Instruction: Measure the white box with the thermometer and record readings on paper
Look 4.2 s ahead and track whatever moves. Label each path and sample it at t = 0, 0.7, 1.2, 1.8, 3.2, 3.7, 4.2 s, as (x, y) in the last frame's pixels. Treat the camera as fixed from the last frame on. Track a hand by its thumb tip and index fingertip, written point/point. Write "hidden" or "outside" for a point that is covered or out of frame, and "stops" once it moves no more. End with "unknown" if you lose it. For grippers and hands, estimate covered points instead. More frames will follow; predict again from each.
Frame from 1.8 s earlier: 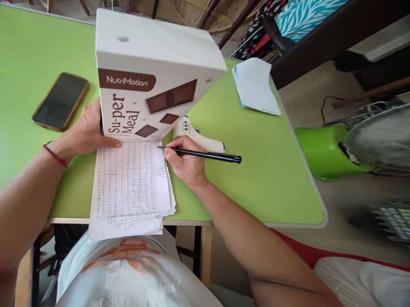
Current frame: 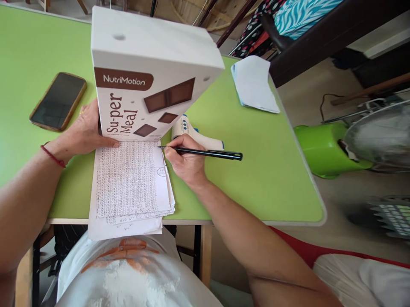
white NutriMotion box: (150, 84) (146, 88) (143, 89) (139, 83) (163, 114) (165, 112) (139, 75)
black pen: (201, 152) (155, 179) (143, 176) stops
white and blue infrared thermometer: (196, 137) (196, 137) (191, 134) hidden (208, 172) (205, 169) (243, 127)
left hand: (123, 148)/(125, 106) (121, 147)/(121, 110) (126, 138)/(113, 85) (122, 128)/(109, 94) (136, 155)/(119, 115) (138, 155)/(120, 118) (119, 128)/(92, 82)
right hand: (168, 148)/(170, 151) (174, 158)/(163, 159) (187, 143)/(192, 125) (270, 159)/(265, 138) (158, 194)/(160, 175) (159, 193)/(156, 182) (192, 162)/(199, 144)

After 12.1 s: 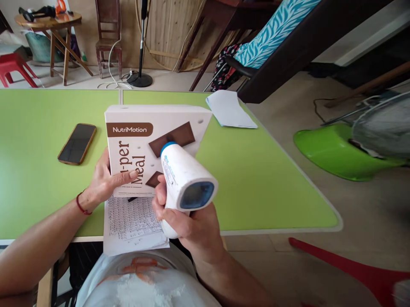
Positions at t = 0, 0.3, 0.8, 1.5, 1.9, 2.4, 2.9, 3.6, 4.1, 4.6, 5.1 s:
white NutriMotion box: (152, 148) (156, 149) (156, 150) (157, 148) (140, 133) (140, 131) (139, 129) (138, 124) stops
black pen: (133, 199) (133, 199) (133, 199) (133, 199) (133, 199) (133, 199) (133, 199) (199, 151) (190, 161) (187, 167) (189, 169)
white and blue infrared thermometer: (183, 184) (180, 181) (180, 182) (181, 185) (206, 169) (179, 156) (178, 157) (182, 154) stops
left hand: (139, 174)/(129, 153) (142, 175)/(130, 154) (142, 175)/(131, 155) (141, 176)/(128, 153) (129, 162)/(116, 137) (125, 160)/(115, 134) unknown
right hand: (155, 208)/(160, 185) (155, 201)/(160, 188) (156, 202)/(159, 191) (155, 205)/(159, 190) (180, 188)/(184, 177) (175, 161)/(175, 149) (177, 163)/(175, 152) (178, 170)/(177, 172) (168, 173)/(170, 175) (165, 174)/(165, 175) (166, 174)/(166, 175)

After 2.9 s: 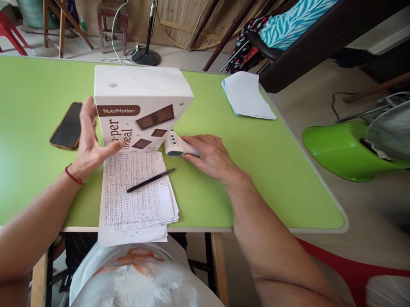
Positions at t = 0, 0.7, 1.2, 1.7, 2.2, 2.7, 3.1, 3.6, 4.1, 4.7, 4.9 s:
black pen: (151, 180) (232, 152) (206, 164) (200, 166) (199, 165) (199, 164) (200, 162) (199, 161) (199, 159) (198, 155) (199, 154)
right hand: (181, 153)/(178, 141) (181, 161)/(181, 163) (171, 163)/(172, 166) (166, 164)/(166, 166) (167, 165)/(167, 166) (169, 163)/(170, 167) (170, 163)/(170, 166) (170, 162)/(171, 166) (171, 162)/(172, 165) stops

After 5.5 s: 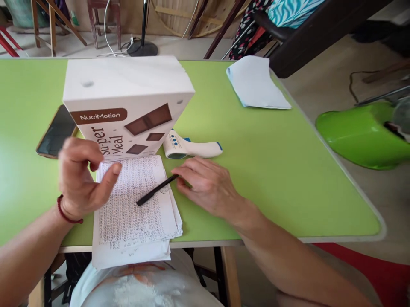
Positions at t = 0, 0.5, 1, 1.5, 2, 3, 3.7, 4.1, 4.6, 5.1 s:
white NutriMotion box: (127, 112) (128, 114) (146, 129) (151, 138) (152, 137) (135, 114) (134, 115) (135, 113) (138, 103) (138, 103)
black pen: (158, 188) (138, 202) (138, 202) (138, 202) (138, 202) (138, 202) (138, 202) (138, 202) (212, 163) (207, 169)
white and blue infrared thermometer: (190, 148) (179, 147) (256, 186) (183, 180) (182, 180) (199, 172) (186, 147) (185, 148) (192, 146) (192, 146)
left hand: (120, 163)/(107, 162) (123, 152)/(106, 124) (130, 172)/(119, 143) (133, 173)/(122, 147) (131, 174)/(121, 144) (121, 162)/(106, 129) (120, 155)/(108, 122) (116, 153)/(97, 116) (141, 195)/(145, 197) (152, 190)/(155, 182)
right hand: (181, 174)/(173, 176) (183, 155)/(178, 137) (237, 221)/(211, 204) (169, 200)/(162, 196) (164, 200)/(156, 190) (175, 206)/(175, 187) (184, 153)/(183, 140) (184, 161)/(179, 151) (186, 170)/(186, 170) (171, 171)/(172, 171)

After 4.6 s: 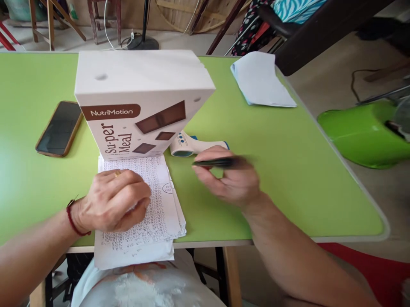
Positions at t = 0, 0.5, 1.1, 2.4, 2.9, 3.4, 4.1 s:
black pen: (221, 162) (214, 168) (208, 173) (211, 172) (212, 171) (215, 168) (216, 168)
left hand: (144, 195)/(149, 198) (155, 189)/(157, 181) stops
right hand: (190, 169)/(190, 169) (174, 170)/(175, 170) (172, 171)/(172, 173) (173, 170)/(174, 173) (174, 169)/(175, 171) stops

